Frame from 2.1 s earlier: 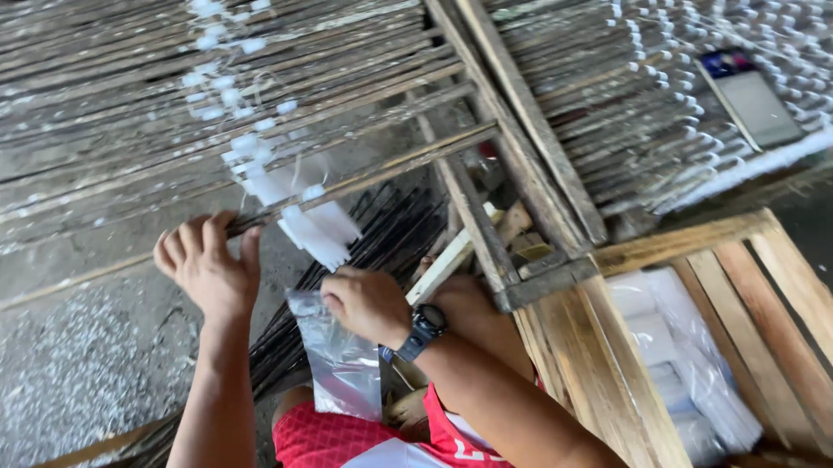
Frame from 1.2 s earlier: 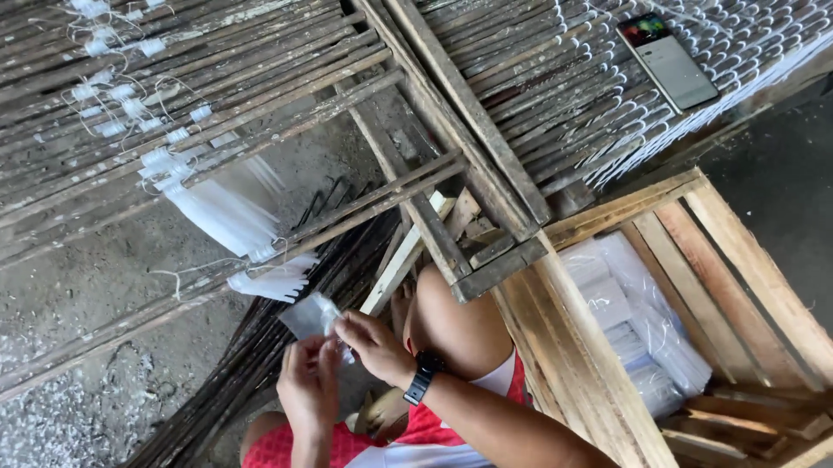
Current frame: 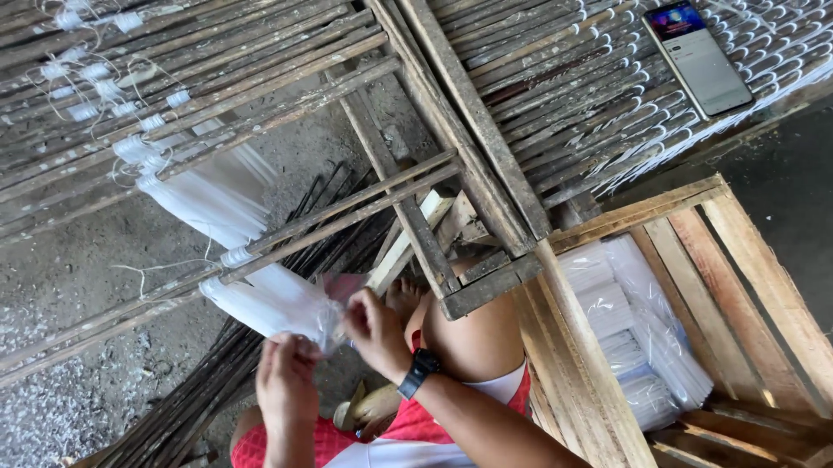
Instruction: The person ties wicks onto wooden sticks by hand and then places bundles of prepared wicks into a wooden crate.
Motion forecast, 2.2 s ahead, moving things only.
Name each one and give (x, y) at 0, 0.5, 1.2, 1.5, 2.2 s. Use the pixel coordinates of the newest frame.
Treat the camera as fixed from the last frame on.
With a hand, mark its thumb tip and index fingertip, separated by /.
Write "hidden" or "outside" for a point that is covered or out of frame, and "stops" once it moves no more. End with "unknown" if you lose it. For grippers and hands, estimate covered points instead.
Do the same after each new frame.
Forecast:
clear plastic bag: (328, 316) (324, 365) (252, 379) (250, 374) (271, 378)
left hand: (294, 343)/(299, 347) (294, 358)/(298, 368) (206, 380)/(212, 389) (208, 372)/(213, 383) (246, 387)/(246, 393)
right hand: (339, 315)/(348, 311) (347, 357)/(350, 358) (474, 407)/(474, 379) (465, 385)/(458, 360) (284, 429)/(290, 385)

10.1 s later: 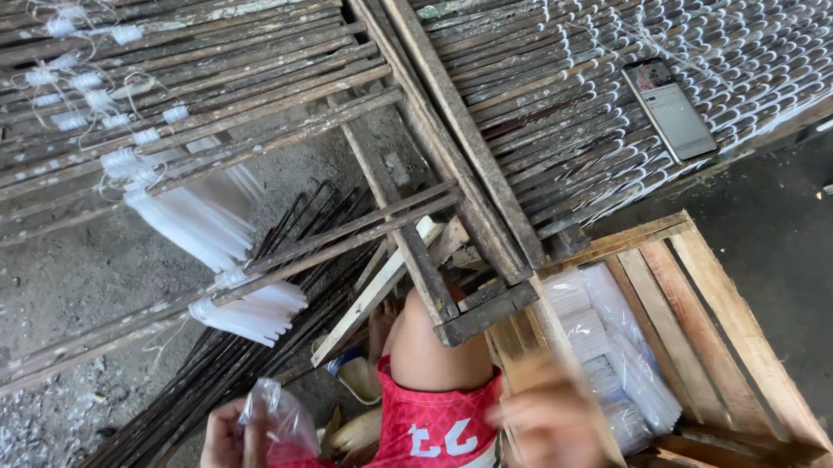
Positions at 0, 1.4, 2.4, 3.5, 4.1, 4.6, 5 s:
clear plastic bag: (281, 416) (328, 351) (349, 337) (312, 390) (312, 384) (304, 383) (301, 376)
bundle of white candles: (237, 321) (237, 321) (267, 385) (237, 352) (240, 355) (227, 353) (243, 348)
thin wooden stick: (219, 300) (219, 300) (210, 351) (171, 320) (173, 329) (156, 337) (174, 337)
left hand: (263, 404)/(261, 414) (246, 324)/(199, 325) (294, 377)/(301, 366) (245, 332)/(247, 330) (256, 328)/(257, 331) (240, 324)/(244, 331) (213, 367)/(239, 353)
right hand: (573, 353)/(559, 337) (343, 328)/(347, 323) (364, 317)/(367, 313) (318, 360)/(311, 344) (305, 352)/(301, 345) (310, 359)/(311, 331) (299, 357)/(290, 340)

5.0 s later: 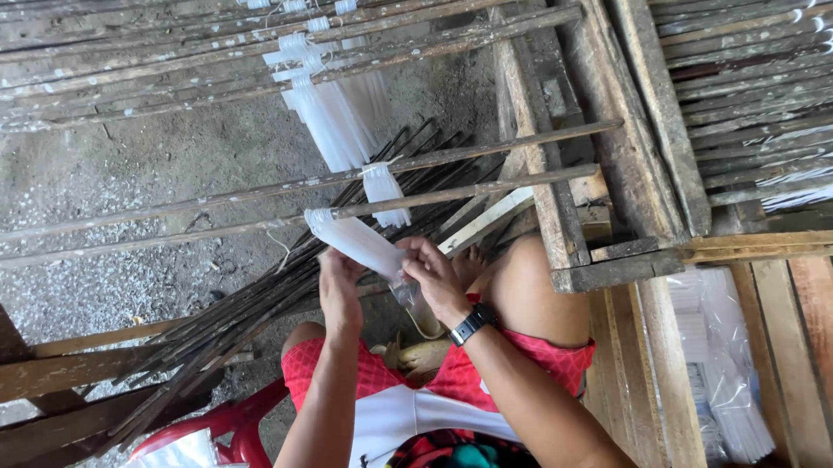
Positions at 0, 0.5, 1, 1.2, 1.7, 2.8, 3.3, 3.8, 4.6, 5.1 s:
clear plastic bag: (401, 281) (377, 268) (384, 243) (383, 258) (386, 262) (409, 243) (365, 268) (358, 264) (380, 265) (382, 272)
bundle of white candles: (357, 242) (357, 242) (380, 235) (376, 245) (381, 248) (401, 240) (364, 259) (358, 249) (378, 252) (383, 259)
bundle of white candles: (385, 196) (385, 196) (385, 196) (385, 196) (350, 226) (296, 234) (323, 277) (321, 287) (293, 256) (292, 234)
thin wooden stick: (297, 220) (287, 219) (289, 222) (299, 220) (299, 220) (301, 220) (326, 226) stops
thin wooden stick: (306, 183) (306, 183) (306, 183) (306, 183) (276, 182) (266, 196) (280, 224) (273, 231) (242, 194) (254, 195)
left hand: (332, 250)/(353, 245) (345, 253)/(345, 252) (363, 243)/(362, 226) (350, 201)/(321, 171) (372, 180)/(374, 182) (322, 217)/(320, 214) (354, 264)/(350, 260) (358, 311)/(357, 287) (318, 235)/(312, 232) (336, 227)/(340, 226)
right hand: (402, 264)/(397, 246) (405, 249)/(395, 243) (397, 257)/(397, 261) (389, 274)/(394, 261) (402, 265)/(395, 258) (441, 181)/(435, 161) (369, 273)/(379, 258) (366, 270)/(348, 258) (379, 305)/(384, 295) (373, 340)/(363, 299)

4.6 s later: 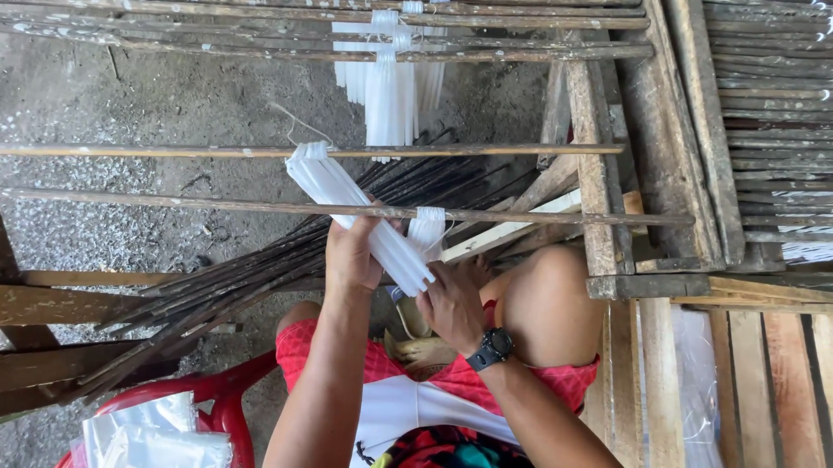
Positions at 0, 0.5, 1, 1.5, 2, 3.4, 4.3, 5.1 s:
clear plastic bag: (424, 247) (432, 252) (438, 252) (429, 245) (428, 247) (418, 248) (409, 219) (407, 229)
bundle of white candles: (426, 234) (434, 240) (434, 240) (429, 235) (427, 239) (428, 235) (416, 211) (410, 220)
bundle of white candles: (361, 218) (360, 198) (361, 190) (357, 190) (359, 195) (386, 220) (390, 196) (381, 215)
thin wooden stick: (312, 151) (330, 154) (335, 153) (337, 153) (343, 162) (359, 177) (442, 184) (456, 191)
left hand: (382, 204)/(372, 201) (397, 200)/(399, 201) (402, 191)/(386, 188) (400, 189)/(376, 185) (405, 195)/(383, 194) (375, 225)/(387, 226) (393, 233)/(368, 213) (414, 225)/(381, 202)
right hand: (419, 285)/(422, 278) (413, 316)/(411, 275) (421, 303)/(419, 301) (414, 316)/(424, 296) (430, 313)/(430, 287) (429, 299)/(422, 279) (434, 260)/(437, 233) outside

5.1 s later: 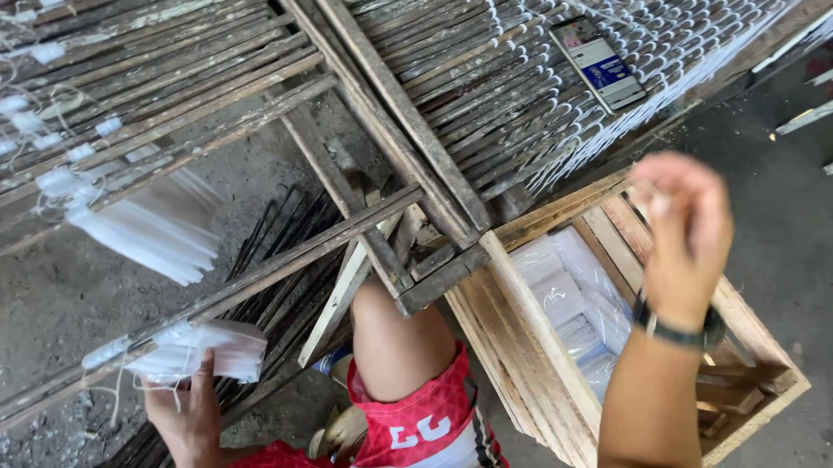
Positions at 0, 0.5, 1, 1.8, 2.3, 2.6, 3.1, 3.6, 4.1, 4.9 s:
clear plastic bag: (208, 354) (222, 349) (224, 343) (206, 353) (197, 359) (185, 365) (188, 351) (195, 349) (178, 347) (147, 382)
bundle of white candles: (212, 339) (224, 339) (226, 334) (214, 342) (205, 342) (196, 353) (194, 341) (203, 340) (190, 338) (153, 374)
bundle of white candles: (163, 363) (173, 361) (176, 362) (169, 363) (174, 366) (166, 371) (159, 353) (170, 354) (155, 350) (125, 384)
thin wooden stick: (202, 319) (201, 321) (207, 323) (212, 320) (203, 325) (194, 331) (190, 322) (180, 319) (167, 325) outside
thin wooden stick: (202, 308) (214, 303) (219, 305) (207, 303) (198, 310) (182, 318) (183, 305) (176, 305) (161, 312) outside
left hand: (207, 350)/(166, 344) (213, 348)/(173, 352) (217, 346)/(193, 355) (204, 365)/(157, 358) (146, 365)/(164, 377) (142, 379)/(144, 394) (118, 359)/(123, 360) (122, 362)/(123, 369) (118, 365)/(126, 360) (86, 388)/(82, 373)
right hand: (663, 191)/(657, 172) (607, 110)/(659, 57) (610, 108)/(631, 50) (659, 177)/(694, 141) (196, 352)/(223, 355) (190, 347)/(178, 321) (194, 335)/(181, 308) (206, 324)/(221, 328) (214, 334)/(204, 324) (177, 351)/(182, 355)

